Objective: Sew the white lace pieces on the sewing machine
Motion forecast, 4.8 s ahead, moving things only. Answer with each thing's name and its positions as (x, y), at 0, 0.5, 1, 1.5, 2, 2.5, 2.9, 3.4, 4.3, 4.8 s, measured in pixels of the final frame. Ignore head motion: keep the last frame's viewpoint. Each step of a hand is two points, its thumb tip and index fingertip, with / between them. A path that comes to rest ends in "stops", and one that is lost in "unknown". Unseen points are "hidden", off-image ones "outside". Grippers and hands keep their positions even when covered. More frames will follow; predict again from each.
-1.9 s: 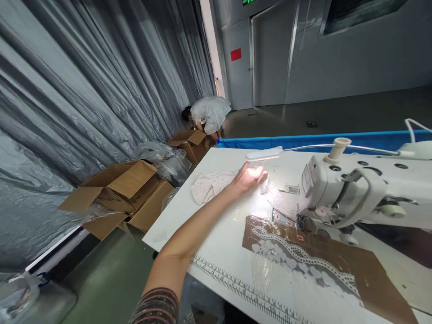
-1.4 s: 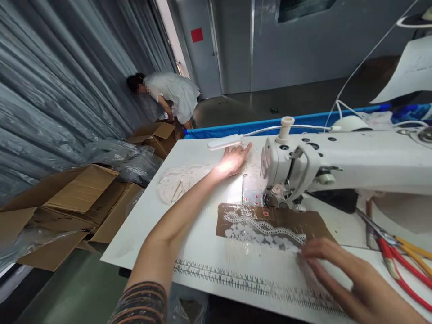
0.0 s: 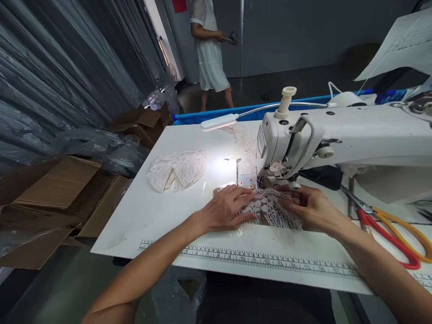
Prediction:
white lace piece: (269, 209) (240, 213) (241, 210) (242, 208) (242, 207) (241, 207) (242, 207) (246, 208) stops
left hand: (256, 221)/(257, 199) (240, 204)/(236, 189) (239, 203)/(233, 185) (241, 200)/(232, 184) (241, 199)/(231, 182) (240, 200)/(231, 182) (240, 197)/(231, 182) (256, 211)/(255, 201) (251, 222)/(249, 208) (255, 209)/(253, 193)
right hand: (277, 198)/(274, 192) (269, 208)/(256, 199) (268, 203)/(256, 191) (269, 207)/(256, 196) (271, 215)/(255, 209) stops

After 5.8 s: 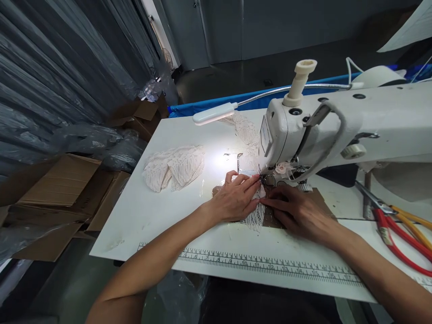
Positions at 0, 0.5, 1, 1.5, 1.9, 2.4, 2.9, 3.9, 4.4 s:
white lace piece: (254, 203) (254, 202) (253, 203) (254, 200) (254, 195) (253, 188) (251, 186) (250, 182) (251, 180)
left hand: (259, 201)/(261, 185) (259, 201)/(262, 187) (258, 201)/(263, 187) (260, 204)/(263, 195) (260, 202)/(262, 190) (261, 198)/(259, 182) (249, 182)/(252, 172) (256, 199)/(257, 199) (259, 206)/(257, 206)
right hand: (276, 210)/(260, 203) (276, 210)/(259, 201) (276, 210)/(260, 202) (275, 210)/(260, 201) (276, 206)/(260, 196) (276, 202)/(261, 192) (283, 206)/(267, 193) (273, 206)/(264, 199) (276, 221)/(262, 215)

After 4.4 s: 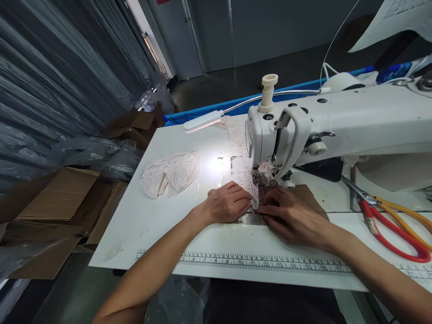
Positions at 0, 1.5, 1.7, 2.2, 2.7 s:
white lace piece: (244, 181) (244, 180) (243, 178) (242, 176) (238, 171)
left hand: (251, 205)/(250, 206) (251, 213)/(253, 212) (251, 217)/(253, 213) (248, 215)/(255, 206) (249, 213)/(255, 197)
right hand: (269, 219)/(255, 214) (270, 201)/(256, 192) (269, 200)/(256, 194) (270, 199)/(257, 189) (269, 199)/(255, 189)

